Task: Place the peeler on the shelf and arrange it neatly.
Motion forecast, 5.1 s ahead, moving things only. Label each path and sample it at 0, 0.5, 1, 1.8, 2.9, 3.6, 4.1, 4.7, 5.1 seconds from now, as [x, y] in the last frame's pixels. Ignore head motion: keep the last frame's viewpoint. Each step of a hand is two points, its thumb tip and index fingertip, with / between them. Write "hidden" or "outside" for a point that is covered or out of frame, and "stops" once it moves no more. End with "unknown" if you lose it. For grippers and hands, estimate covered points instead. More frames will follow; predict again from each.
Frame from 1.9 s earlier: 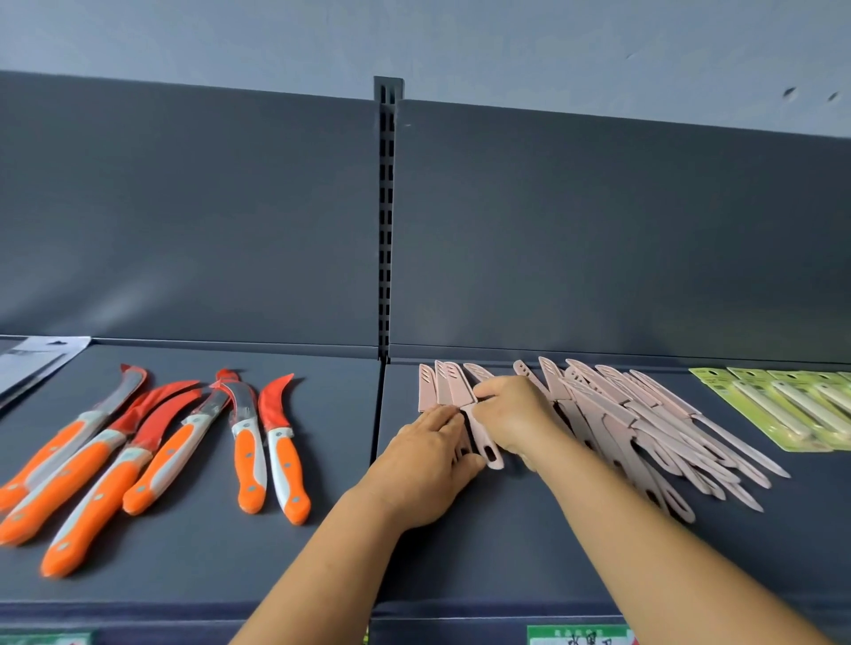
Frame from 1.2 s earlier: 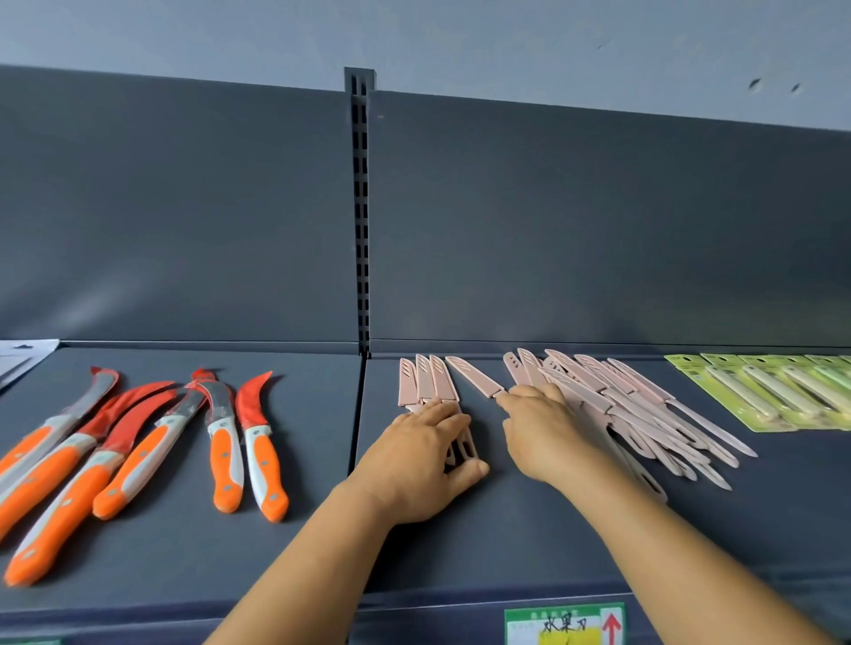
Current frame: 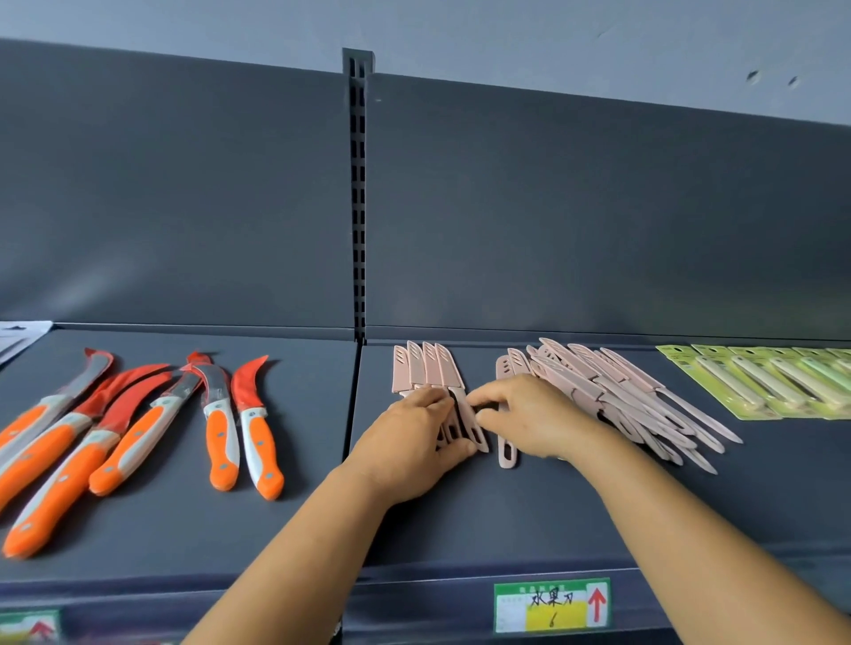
pink sheathed knife: [505, 406] [505, 406] [494, 397] [464, 381] stops
pink sheathed knife: [520, 367] [520, 367] [520, 367] [520, 367] [483, 382] stops
pink sheathed knife: hidden hidden hidden hidden hidden [554, 374] [549, 381] [491, 380] [485, 378]
pink sheathed knife: hidden hidden hidden hidden hidden [553, 389] [553, 389] [548, 404] [544, 414]
left hand: [475, 437]/[457, 406] [481, 432]/[470, 376] [482, 433]/[472, 387] [497, 435]/[489, 379] [500, 437]/[487, 400] [519, 429]/[512, 393] [516, 426]/[510, 387] [515, 426]/[511, 393] [532, 431]/[525, 393]
right hand: [481, 413]/[466, 413] [486, 413]/[487, 385] [517, 400]/[500, 393] [499, 396]/[485, 392] [489, 394]/[488, 412] [554, 418]/[532, 407] [562, 400]/[545, 375] [508, 381]/[489, 382] [544, 418]/[524, 398]

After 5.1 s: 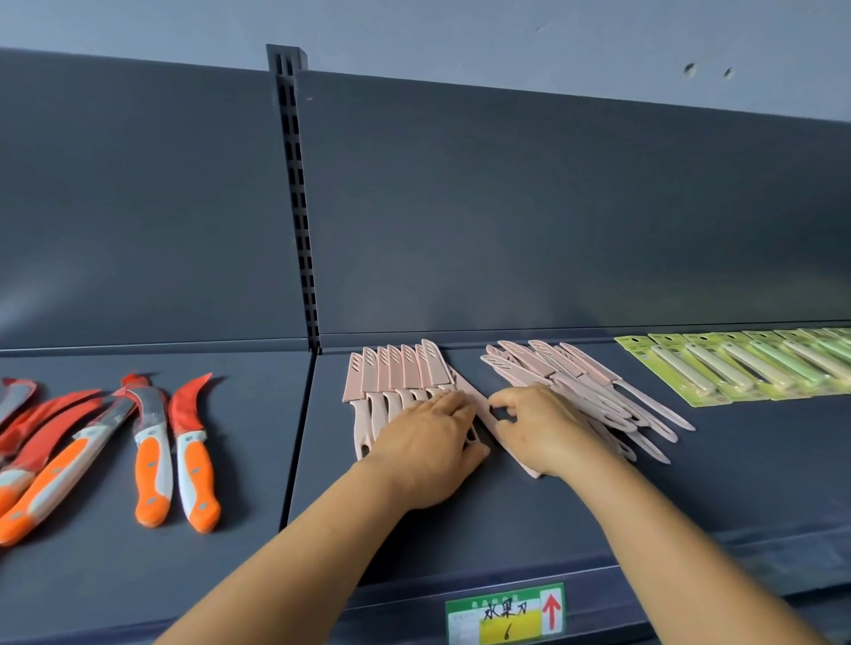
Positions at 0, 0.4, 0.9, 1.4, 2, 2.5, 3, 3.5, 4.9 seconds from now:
pink sheathed knife: [491, 420] [485, 390] [461, 384] [462, 388] [465, 388] [461, 390] [473, 389] [453, 387] [452, 382]
left hand: [487, 434]/[481, 396] [477, 431]/[469, 401] [473, 430]/[472, 399] [468, 430]/[470, 396] [466, 433]/[462, 410] [466, 431]/[465, 407] [466, 432]/[461, 406] [465, 429]/[470, 408] [485, 433]/[479, 401]
right hand: [501, 420]/[481, 400] [505, 401]/[493, 402] [479, 393]/[465, 401] [464, 392]/[459, 397] [475, 409]/[477, 410] [463, 403]/[474, 416] [485, 414]/[482, 406] [463, 405]/[461, 417] [502, 385]/[490, 381]

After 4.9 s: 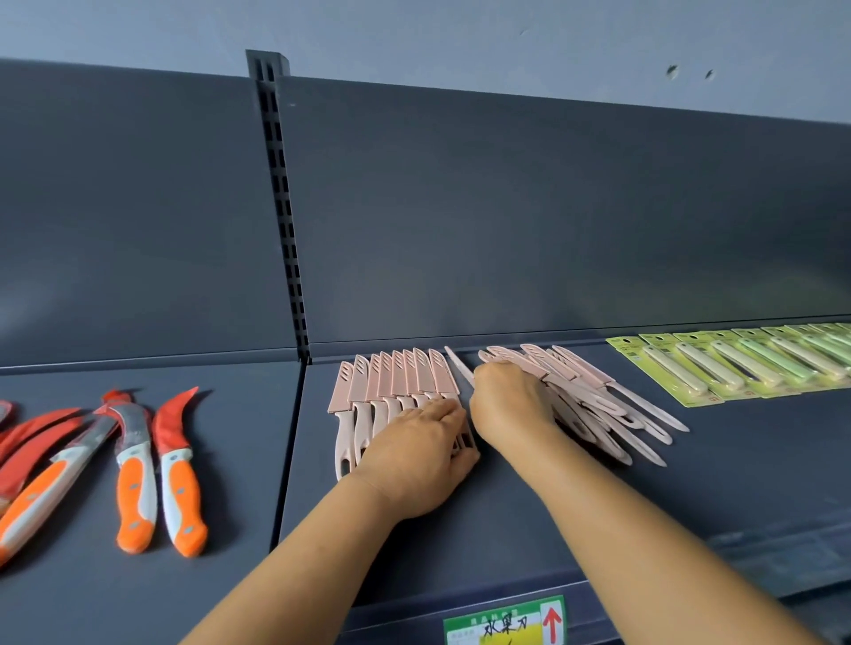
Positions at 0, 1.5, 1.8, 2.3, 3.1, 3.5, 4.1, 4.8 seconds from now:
pink sheathed knife: [473, 382] [453, 389] stops
pink sheathed knife: hidden hidden hidden [553, 383] [546, 379] [485, 390] [477, 388] [477, 388]
pink sheathed knife: hidden hidden hidden hidden hidden hidden [547, 385] [497, 387]
left hand: [479, 441]/[472, 407] [496, 435]/[487, 406] [495, 434]/[485, 388] [511, 437]/[500, 399] [512, 436]/[499, 393] [508, 434]/[498, 396] [523, 435]/[516, 401] [519, 436]/[516, 403]
right hand: [494, 391]/[483, 387] [499, 398]/[490, 401] [517, 391]/[501, 382] [556, 406]/[545, 397] [556, 392]/[540, 391] [514, 392]/[491, 391] [557, 406]/[543, 394] [523, 394]/[522, 400]

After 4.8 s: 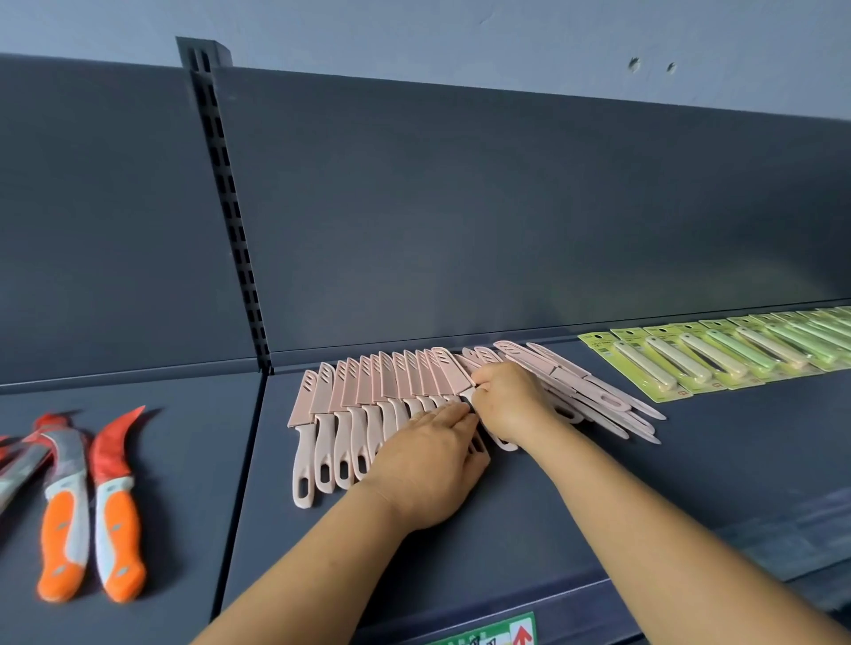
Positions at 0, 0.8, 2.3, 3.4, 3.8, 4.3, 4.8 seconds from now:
pink sheathed knife: hidden [500, 386] [469, 390] stops
pink sheathed knife: hidden [507, 372] [490, 388] stops
pink sheathed knife: hidden hidden [511, 374] [531, 380] [515, 375] [503, 386] [501, 384]
left hand: [489, 443]/[487, 408] [511, 439]/[492, 414] [508, 432]/[499, 399] [542, 428]/[518, 390] [544, 429]/[518, 388] [544, 431]/[517, 382] [552, 429]/[529, 387]
right hand: [494, 397]/[492, 404] [523, 398]/[520, 408] [511, 409]/[501, 408] [543, 385]/[536, 376] [543, 380]/[527, 380] [525, 393]/[506, 399] [593, 390]/[573, 388]

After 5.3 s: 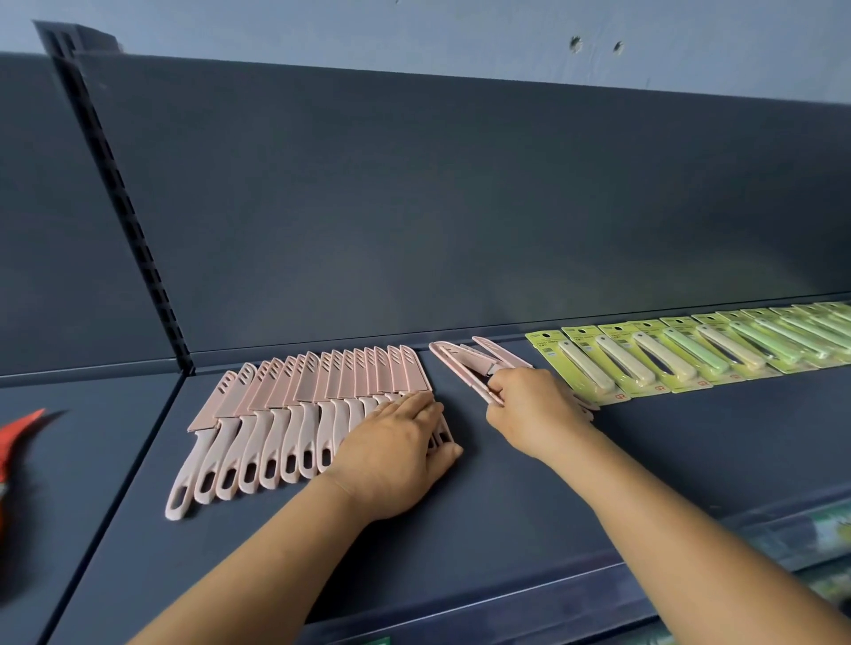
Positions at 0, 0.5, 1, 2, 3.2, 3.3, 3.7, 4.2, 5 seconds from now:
pink sheathed knife: [491, 396] [440, 381] [424, 378] [426, 384] stops
pink sheathed knife: [495, 384] [465, 380] [450, 378] [440, 382] stops
pink sheathed knife: hidden hidden hidden [493, 370] [456, 380] stops
pink sheathed knife: hidden hidden hidden [485, 358] [516, 379] [515, 380] [489, 380] [469, 380] [469, 380]
pink sheathed knife: [524, 366] [524, 366] [524, 366] [524, 366] [524, 366] [524, 366] [524, 366] [516, 357] [495, 379]
left hand: [460, 436]/[446, 389] [458, 436]/[443, 389] [456, 420]/[451, 370] [482, 424]/[473, 379] [504, 428]/[489, 386] [505, 430]/[487, 392] [503, 429]/[484, 389] [505, 426]/[487, 379] [514, 430]/[496, 402]
right hand: [498, 395]/[499, 399] [468, 397]/[461, 407] [460, 390]/[465, 403] [503, 376]/[498, 361] [531, 389]/[519, 379] [530, 388]/[517, 380] [515, 380]/[500, 378] [511, 382]/[497, 394] [510, 397]/[504, 396]

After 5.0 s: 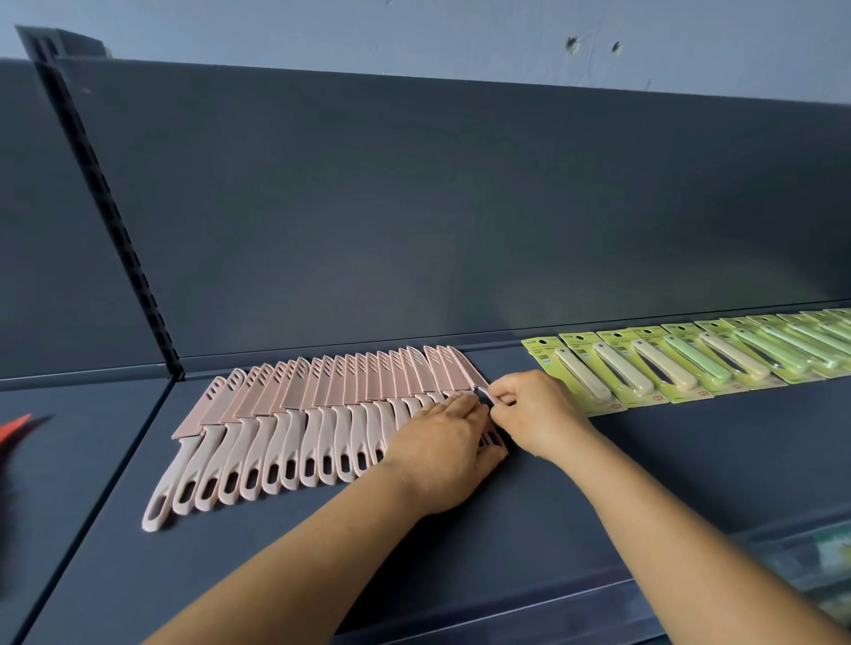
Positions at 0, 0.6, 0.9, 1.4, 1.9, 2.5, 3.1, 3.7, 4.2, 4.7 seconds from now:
left hand: [504, 442]/[487, 412] [470, 440]/[449, 394] [471, 440]/[449, 395] [354, 455]/[345, 382] [152, 507]/[193, 463] [114, 507]/[139, 465] outside outside outside outside
right hand: [502, 406]/[497, 405] [464, 409]/[458, 398] [465, 410]/[460, 399] [367, 426]/[363, 375] [159, 527]/[162, 485] [104, 530]/[108, 484] outside outside outside outside

